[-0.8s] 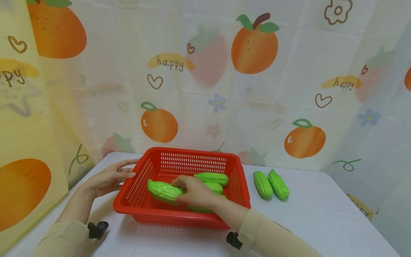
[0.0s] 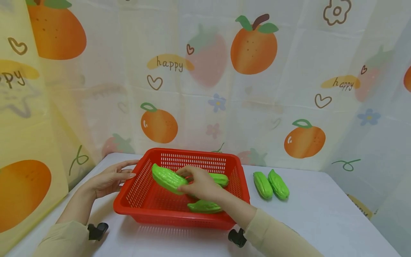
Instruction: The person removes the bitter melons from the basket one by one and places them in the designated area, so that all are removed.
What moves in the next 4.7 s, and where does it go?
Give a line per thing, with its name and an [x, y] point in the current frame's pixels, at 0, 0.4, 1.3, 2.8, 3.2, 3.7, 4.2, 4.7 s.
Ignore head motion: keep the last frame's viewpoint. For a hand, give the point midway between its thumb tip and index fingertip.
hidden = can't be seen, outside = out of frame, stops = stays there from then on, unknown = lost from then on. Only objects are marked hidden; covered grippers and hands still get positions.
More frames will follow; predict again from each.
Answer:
green bitter melon: [170, 180] [180, 172] [212, 154] [269, 156] [281, 163] [291, 171] [294, 177] [295, 181]
right hand: [173, 182] [182, 173] [213, 157] [268, 158] [281, 165] [292, 172] [295, 179] [296, 183]

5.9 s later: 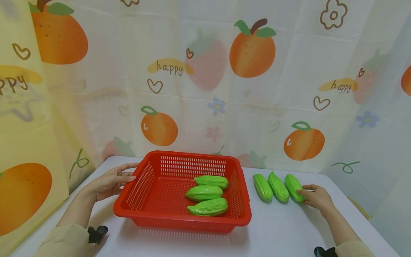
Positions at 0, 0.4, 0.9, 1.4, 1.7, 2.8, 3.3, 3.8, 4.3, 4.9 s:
right hand: [296, 189] [298, 188] [300, 188] [301, 185] [302, 182] [279, 163] [260, 147] [241, 138] [223, 141] [208, 149]

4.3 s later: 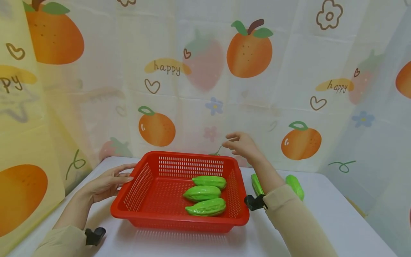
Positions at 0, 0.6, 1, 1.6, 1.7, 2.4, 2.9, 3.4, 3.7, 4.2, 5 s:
green bitter melon: [209, 182] [209, 182] [209, 182] [209, 182] [209, 182] [209, 182] [209, 181] [208, 182] [208, 181] [208, 179] [207, 170]
right hand: [221, 141] [206, 150] [203, 155] [204, 165] [204, 166] [203, 174] [207, 179] [208, 179] [208, 178] [208, 176] [205, 167]

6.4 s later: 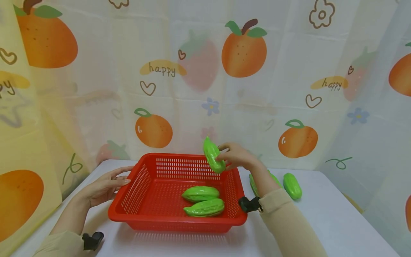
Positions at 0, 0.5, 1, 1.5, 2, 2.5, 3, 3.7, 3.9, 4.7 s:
green bitter melon: [214, 155] [223, 153] [234, 155] [245, 163] [253, 174] [259, 184] [264, 198] [270, 213] [271, 215] [272, 218]
right hand: [213, 155] [223, 153] [234, 155] [244, 161] [252, 172] [257, 181] [263, 192] [267, 205] [268, 207] [268, 210]

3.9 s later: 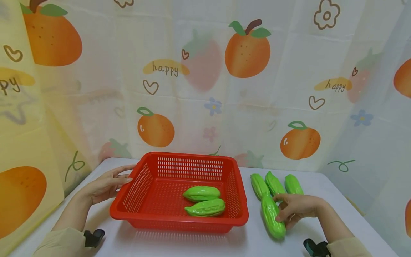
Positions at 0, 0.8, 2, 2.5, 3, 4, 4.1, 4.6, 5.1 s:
right hand: [269, 208] [270, 211] [272, 208] [273, 200] [266, 186] [232, 160] [228, 158] [211, 155] [202, 157]

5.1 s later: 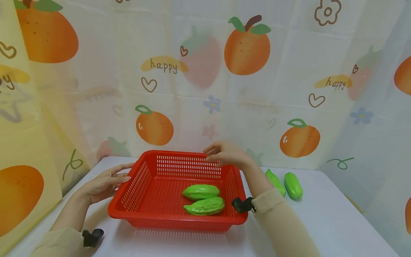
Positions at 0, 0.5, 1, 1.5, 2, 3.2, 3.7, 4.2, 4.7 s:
green bitter melon: [201, 191] [201, 191] [201, 191] [201, 191] [201, 191] [201, 192] [200, 190] [197, 186] [194, 177]
right hand: [201, 156] [197, 165] [195, 173] [197, 178] [199, 185] [203, 191] [202, 190] [199, 186] [194, 177]

